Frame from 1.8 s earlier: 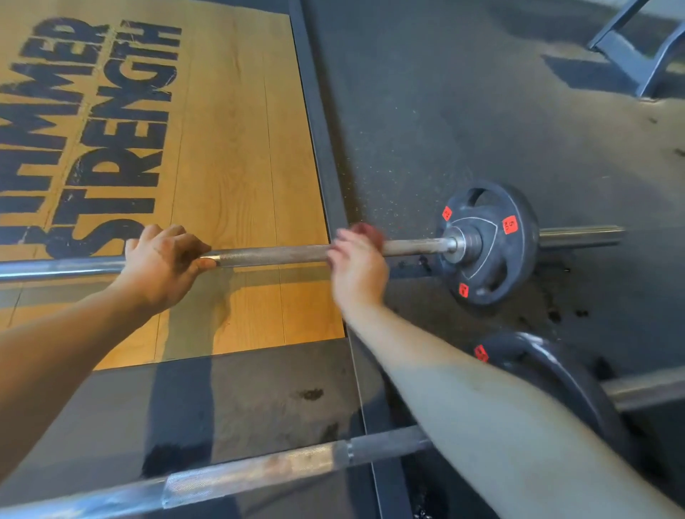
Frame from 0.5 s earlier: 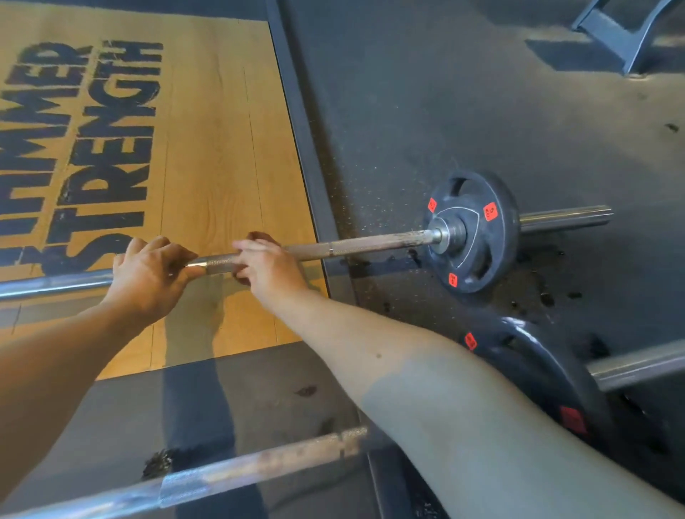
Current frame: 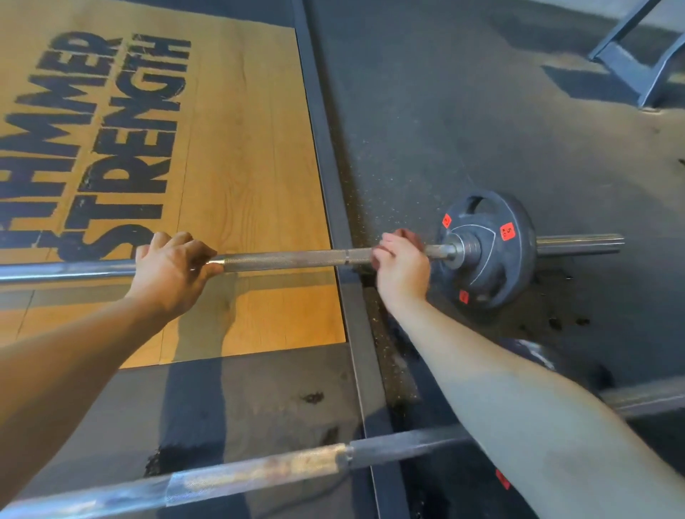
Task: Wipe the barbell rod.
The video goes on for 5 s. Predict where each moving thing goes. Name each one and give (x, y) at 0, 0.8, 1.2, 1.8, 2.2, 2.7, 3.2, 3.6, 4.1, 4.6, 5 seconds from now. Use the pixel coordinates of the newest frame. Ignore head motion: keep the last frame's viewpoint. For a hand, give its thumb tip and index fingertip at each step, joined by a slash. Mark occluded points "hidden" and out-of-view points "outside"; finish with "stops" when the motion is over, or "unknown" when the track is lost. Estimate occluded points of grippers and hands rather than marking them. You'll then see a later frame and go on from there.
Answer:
reddish-brown cloth: (404, 242) (353, 265) (347, 254) (351, 256) (276, 256) (435, 262) (312, 252) (380, 252) (303, 253) (348, 248) (284, 254)
steel barbell with small black plates: (48, 272) (15, 274) (17, 274) (2, 282) (14, 281) (25, 277) (38, 275) (37, 275) (49, 276) (43, 273) (40, 275)
left hand: (217, 262)/(211, 252) (224, 264)/(216, 255) (232, 261)/(218, 260) (232, 265)/(212, 262) (227, 266)/(208, 265) stops
right hand: (377, 251)/(375, 243) (335, 281)/(345, 251) (324, 270)/(342, 261) (326, 271)/(342, 263) (255, 286)/(245, 252) (438, 270)/(430, 250) (307, 272)/(290, 261) (365, 266)/(358, 254) (301, 272)/(286, 260) (330, 269)/(321, 256) (285, 277)/(264, 262)

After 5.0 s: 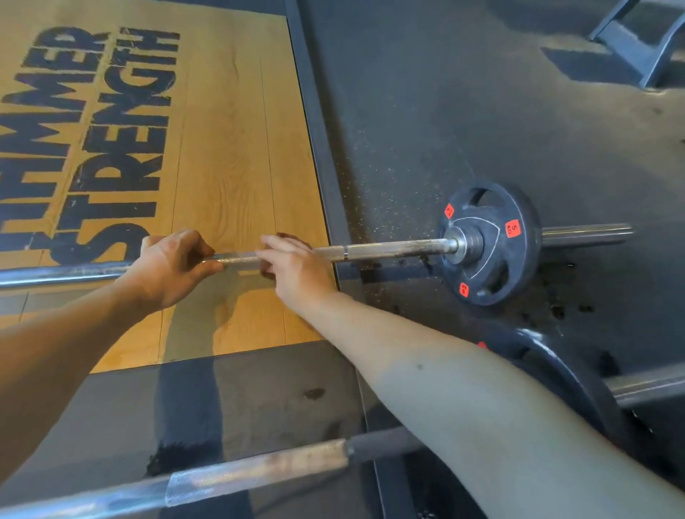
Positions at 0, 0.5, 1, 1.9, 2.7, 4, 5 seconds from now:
reddish-brown cloth: (280, 248) (362, 246) (359, 242) (344, 272) (347, 257) (379, 251) (377, 260)
steel barbell with small black plates: (30, 277) (17, 277) (27, 273) outside (6, 280) (23, 277) (18, 276)
left hand: (220, 258)/(206, 257) (226, 273)/(209, 256) (228, 271)/(212, 256) (227, 258)/(212, 253) (217, 260)/(208, 258) (222, 264)/(213, 258) (232, 260)/(216, 271)
right hand: (282, 272)/(260, 257) (355, 262)/(349, 237) (317, 259)/(330, 251) (329, 252)/(339, 240) (338, 254)/(334, 243) (369, 252)/(363, 233) (338, 257)/(349, 248)

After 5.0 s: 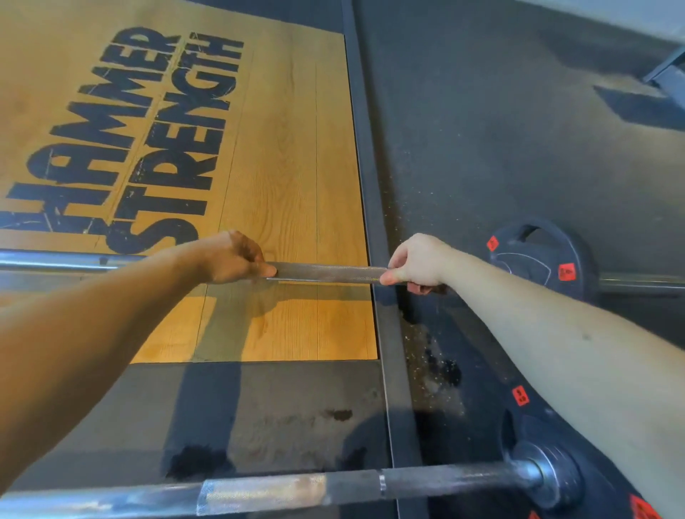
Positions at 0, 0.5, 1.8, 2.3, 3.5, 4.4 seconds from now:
reddish-brown cloth: (421, 287) (337, 270) (445, 273) (373, 277) (373, 297) outside
steel barbell with small black plates: (86, 262) (87, 262) (97, 262) (78, 258) (52, 267) outside
left hand: (279, 269)/(261, 278) (273, 266)/(260, 264) (275, 278)/(261, 264) (274, 279)/(265, 267) (290, 289)/(276, 268) unknown
right hand: (382, 279)/(393, 271) (331, 287)/(314, 263) (434, 290)/(426, 265) (336, 276)/(342, 268) (373, 304)/(373, 262) outside

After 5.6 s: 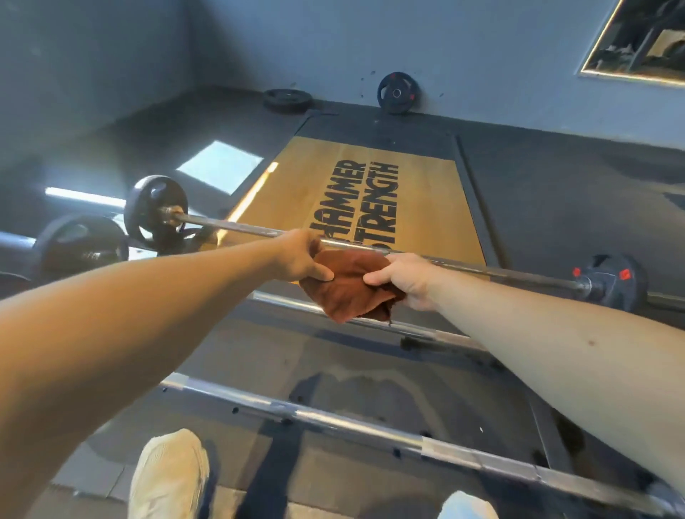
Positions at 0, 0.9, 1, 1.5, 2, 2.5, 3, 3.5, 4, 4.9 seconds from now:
reddish-brown cloth: (350, 286) (307, 243) (298, 240) (310, 262) (340, 264) (392, 243) (366, 245) (408, 263) (413, 262) (310, 248)
steel barbell with small black plates: (348, 247) (348, 247) (348, 247) (348, 247) (348, 247) (366, 247) (374, 252) (363, 264) (368, 264) (361, 257)
left hand: (336, 278)/(327, 267) (291, 216)/(299, 199) (283, 213)/(289, 198) (298, 245)/(297, 238) (336, 246)/(337, 244) (337, 243)/(340, 238) (337, 244)/(338, 242) (329, 262)/(330, 258) (333, 258)/(333, 256) (277, 249)/(273, 245)
right hand: (361, 284)/(360, 273) (323, 233)/(324, 206) (316, 230)/(317, 204) (323, 254)/(319, 237) (346, 258)/(353, 251) (381, 247)/(387, 234) (355, 248)/(354, 236) (392, 264)/(392, 256) (401, 265)/(399, 258) (294, 249)/(298, 243)

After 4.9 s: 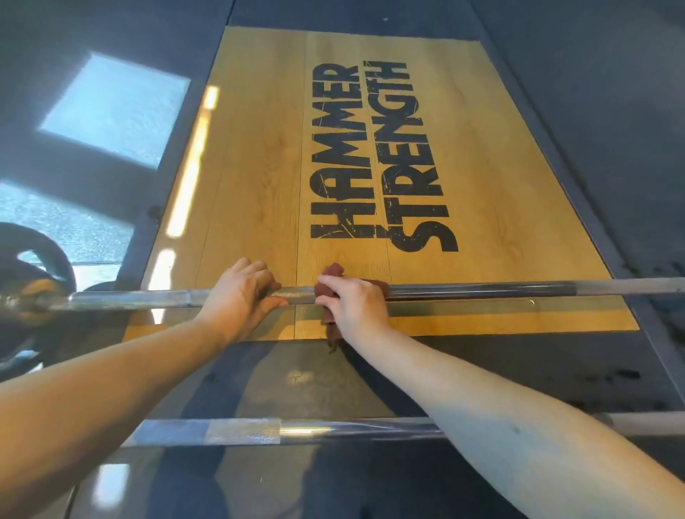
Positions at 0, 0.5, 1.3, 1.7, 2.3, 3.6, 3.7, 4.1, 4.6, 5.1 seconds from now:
reddish-brown cloth: (348, 291) (457, 286) (475, 280) (515, 277) (437, 276) (456, 280) (438, 280) (385, 285) (360, 282) (507, 280)
steel barbell with small black plates: (444, 291) (434, 290) (469, 279) (463, 277) (443, 281) (447, 286) (447, 285) (455, 282) (447, 281) (465, 275)
left hand: (285, 303)/(275, 292) (288, 299)/(276, 290) (293, 295)/(276, 286) (293, 292)/(275, 283) (298, 290)/(273, 285) (309, 287)/(287, 285) (308, 289)/(286, 286) (311, 289)/(292, 287) stops
right hand: (321, 300)/(321, 282) (439, 293)/(437, 275) (458, 285)/(453, 267) (489, 278)/(485, 264) (405, 287)/(411, 281) (439, 289)/(430, 263) (417, 291)/(406, 264) (370, 293)/(353, 271) (345, 299)/(331, 275) (492, 286)/(480, 263)

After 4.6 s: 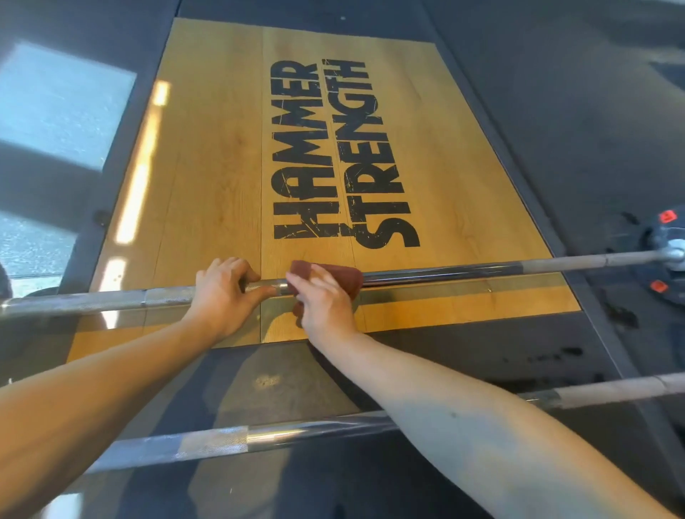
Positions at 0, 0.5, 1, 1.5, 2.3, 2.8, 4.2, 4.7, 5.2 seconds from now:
reddish-brown cloth: (325, 281) (465, 272) (461, 267) (389, 276) (389, 281) (323, 277) (428, 270) (428, 266) (356, 271)
left hand: (275, 287)/(254, 286) (272, 288)/(255, 286) (274, 285)/(255, 283) (276, 296)/(255, 284) (278, 287)/(255, 284) (284, 276)/(257, 281) (281, 288)/(260, 276) (277, 283)/(258, 285) (279, 281)/(262, 283)
right hand: (311, 299)/(295, 276) (452, 278)/(440, 257) (437, 276)/(430, 258) (370, 290)/(359, 267) (364, 276)/(362, 268) (310, 296)/(291, 262) (394, 283)/(398, 262) (400, 266)/(396, 257) (344, 284)/(327, 257)

